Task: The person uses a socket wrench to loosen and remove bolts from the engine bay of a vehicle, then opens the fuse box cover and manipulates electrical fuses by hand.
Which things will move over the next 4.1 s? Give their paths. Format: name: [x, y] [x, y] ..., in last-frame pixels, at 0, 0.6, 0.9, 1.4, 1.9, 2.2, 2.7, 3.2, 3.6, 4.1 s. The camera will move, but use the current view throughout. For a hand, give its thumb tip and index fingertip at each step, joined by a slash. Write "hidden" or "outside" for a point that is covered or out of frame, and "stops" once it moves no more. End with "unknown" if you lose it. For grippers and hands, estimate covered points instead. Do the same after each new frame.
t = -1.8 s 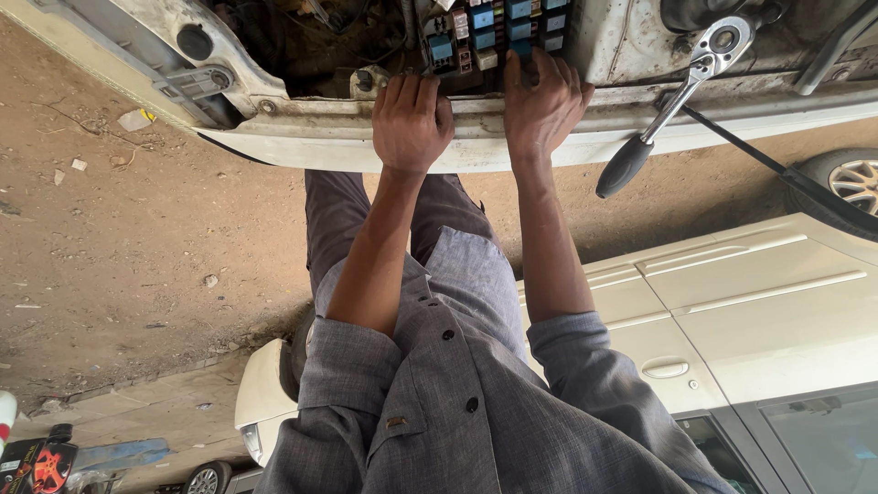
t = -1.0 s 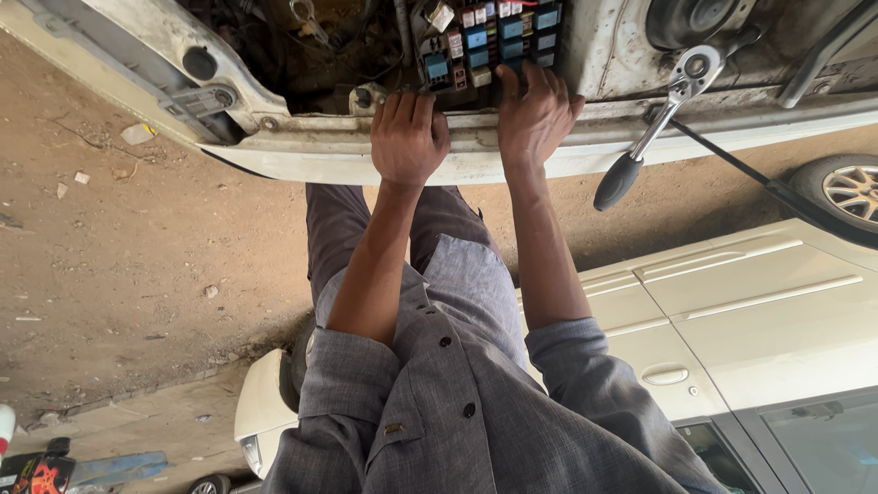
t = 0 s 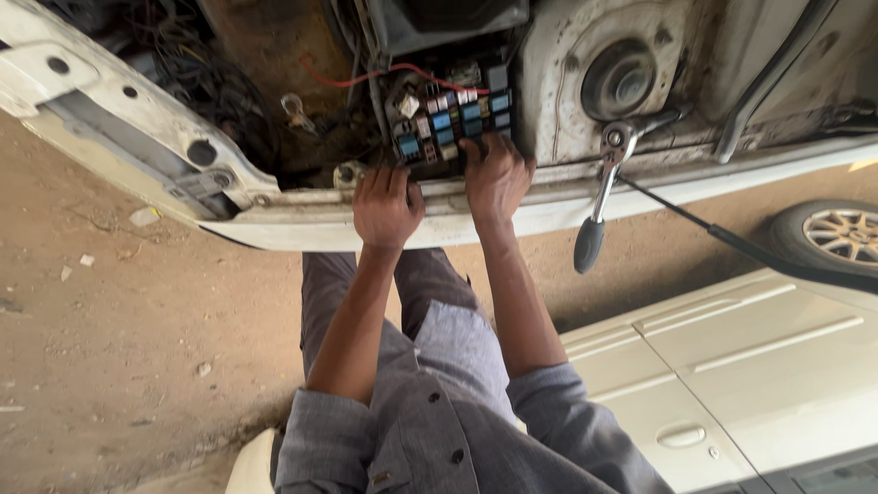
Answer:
blue relay: [409, 145] [409, 145] [409, 145] [409, 145] [426, 157] [439, 166] [469, 186] [364, 174] [398, 145] [403, 134]
left hand: [406, 182]/[403, 171] [409, 182]/[407, 178] [412, 184]/[407, 181] [412, 159]/[395, 146] [388, 119]/[378, 133] [396, 119]/[380, 129] [463, 167]/[448, 170] [344, 152]/[374, 186] [407, 152]/[401, 127] [394, 136]/[401, 114]
right hand: [466, 140]/[482, 143] [467, 140]/[485, 140] [466, 145]/[483, 147] [487, 159]/[489, 158] stops

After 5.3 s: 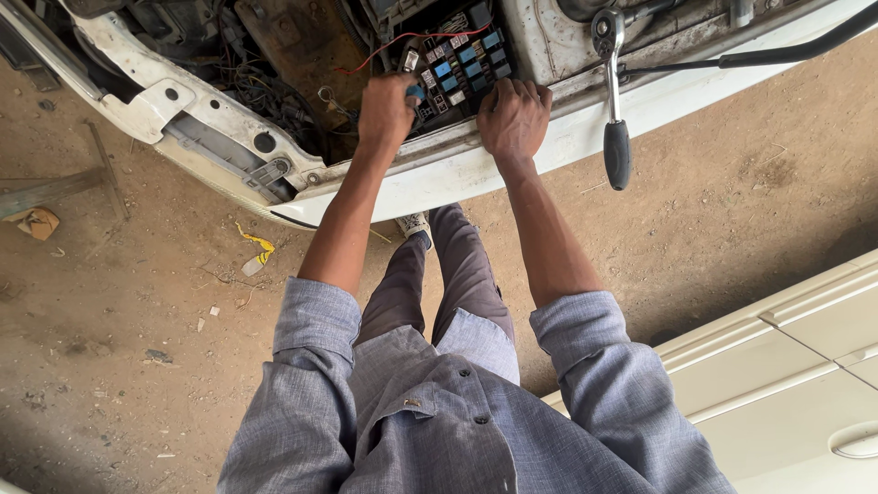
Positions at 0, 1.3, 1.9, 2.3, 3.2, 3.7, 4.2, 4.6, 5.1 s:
blue relay: [442, 69] [442, 69] [442, 69] hidden hidden [447, 59] [451, 55] [458, 55] [448, 78]
left hand: [407, 98]/[415, 82] [415, 104]/[416, 100] [425, 64]/[420, 54] [438, 69]/[438, 73] [445, 84]/[444, 82] [429, 56]/[450, 52] [440, 46]/[457, 39] [457, 67]/[459, 48] [445, 82]/[449, 66]

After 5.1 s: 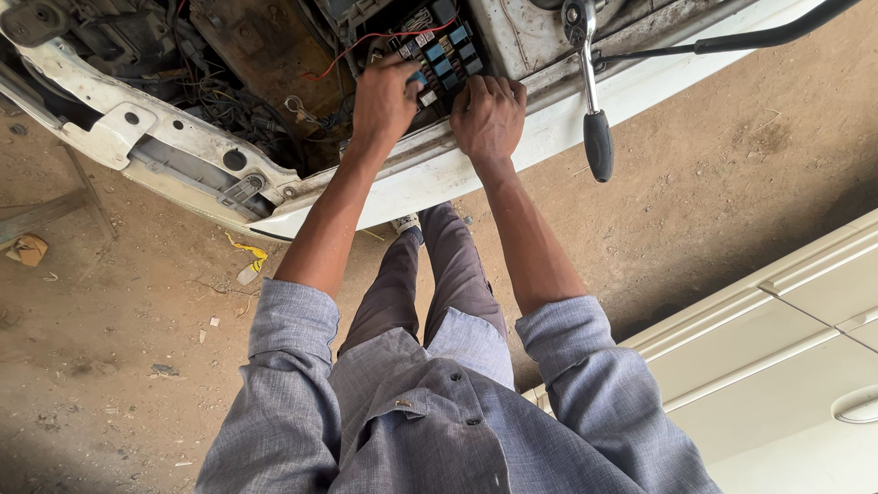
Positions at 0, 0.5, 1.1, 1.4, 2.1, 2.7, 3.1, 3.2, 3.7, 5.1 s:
left hand: [415, 83]/[417, 66] [407, 91]/[411, 69] [406, 82]/[408, 72] [405, 82]/[412, 74] [411, 88]/[421, 75] [421, 87]/[416, 76] [417, 78]/[404, 74] [421, 77]/[402, 72] [384, 102]/[366, 103] [386, 138]/[375, 145]
right hand: [468, 90]/[472, 87] [466, 91]/[471, 87] [468, 91]/[472, 84] [467, 90]/[471, 86] [468, 90]/[471, 85] [467, 92]/[471, 87] [468, 91]/[471, 91] [468, 91]/[471, 91] [469, 90]/[472, 88] [470, 57]/[481, 47]

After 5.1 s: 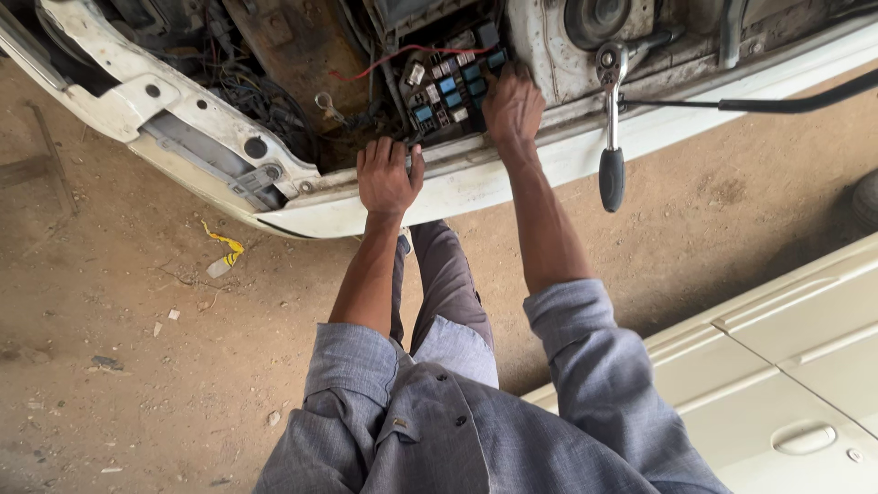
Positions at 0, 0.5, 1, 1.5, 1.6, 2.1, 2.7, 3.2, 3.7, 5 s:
dark grey relay: hidden hidden hidden hidden hidden [505, 61] [569, 58] [504, 78] [504, 74] [629, 441]
right hand: [497, 82]/[509, 75] [496, 81]/[507, 81] [502, 84]/[506, 84] [496, 93]/[506, 83] [492, 97]/[507, 80] [528, 72]/[526, 68] [568, 67]/[567, 57] [499, 78]/[515, 80] [497, 74]/[515, 68] [661, 393]/[571, 396]

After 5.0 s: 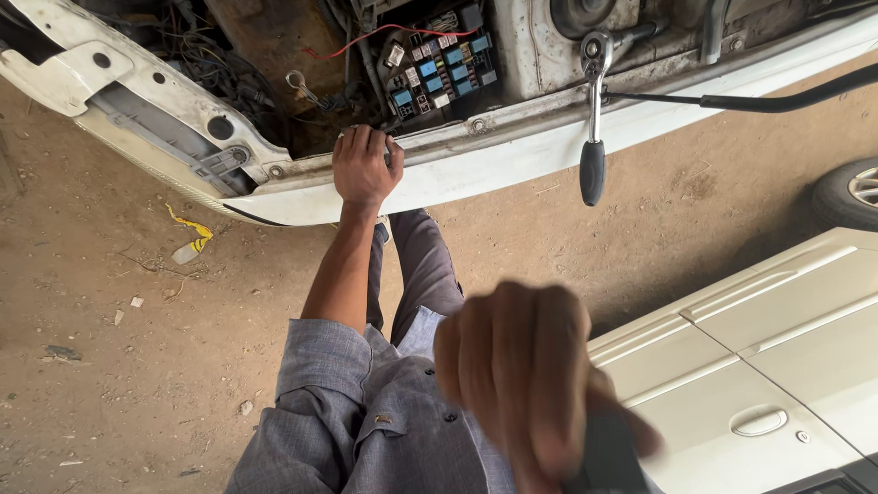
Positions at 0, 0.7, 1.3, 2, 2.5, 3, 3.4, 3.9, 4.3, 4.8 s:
ratchet wrench with black grip: [594, 119] [594, 119] [594, 119] [594, 119] [594, 119] [594, 119] [594, 113] [614, 166] [541, 132] [534, 137]
dark grey relay: [608, 450] [487, 63] stops
left hand: [388, 140]/[380, 144] [389, 140]/[381, 145] [390, 141]/[382, 146] [390, 142]/[382, 145] [390, 141]/[383, 143] [390, 141]/[381, 142] [389, 137]/[380, 141] [391, 137]/[382, 140] [335, 203]/[329, 200] [281, 299]/[280, 302]
right hand: [641, 402]/[550, 403] [486, 68]/[503, 53] [482, 71]/[498, 69] [483, 66]/[500, 66] [476, 68]/[496, 69] [543, 141]/[571, 136] [586, 135]/[597, 138] [607, 183]/[596, 183] [545, 154]/[534, 165] [536, 156]/[525, 168]

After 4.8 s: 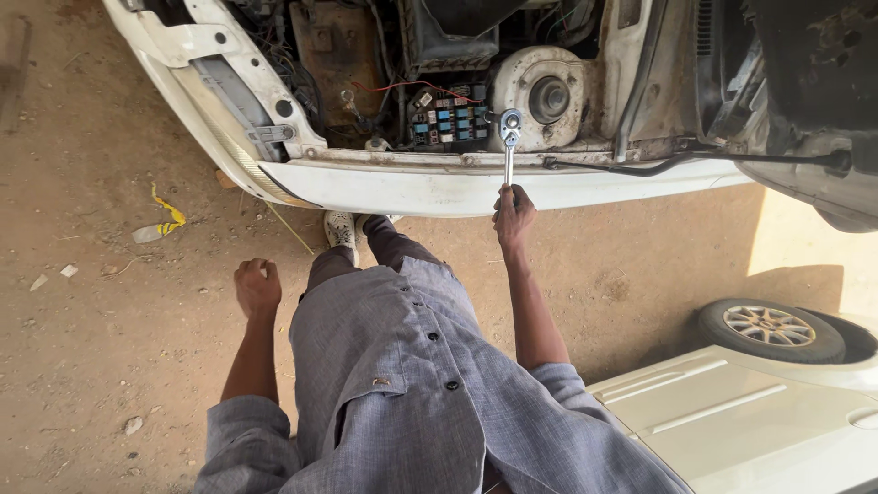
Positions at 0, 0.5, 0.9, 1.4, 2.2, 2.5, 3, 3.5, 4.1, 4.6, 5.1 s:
ratchet wrench with black grip: [508, 172] [478, 180] [476, 195] [480, 186] [453, 183] [449, 183] [378, 226] [246, 181] outside outside outside
left hand: [271, 260]/[267, 264] [280, 254]/[275, 256] [270, 268]/[266, 268] [274, 256]/[269, 256] [272, 273]/[267, 272] [245, 291]/[242, 288] [149, 285]/[147, 284] outside/[1, 334] outside outside outside
right hand: [507, 183]/[497, 193] [479, 191]/[472, 200] [477, 207]/[469, 218] [479, 197]/[470, 208] [455, 195]/[447, 205] [452, 196]/[443, 206] [381, 239]/[374, 245] [242, 190]/[247, 198] outside/[112, 9] outside outside

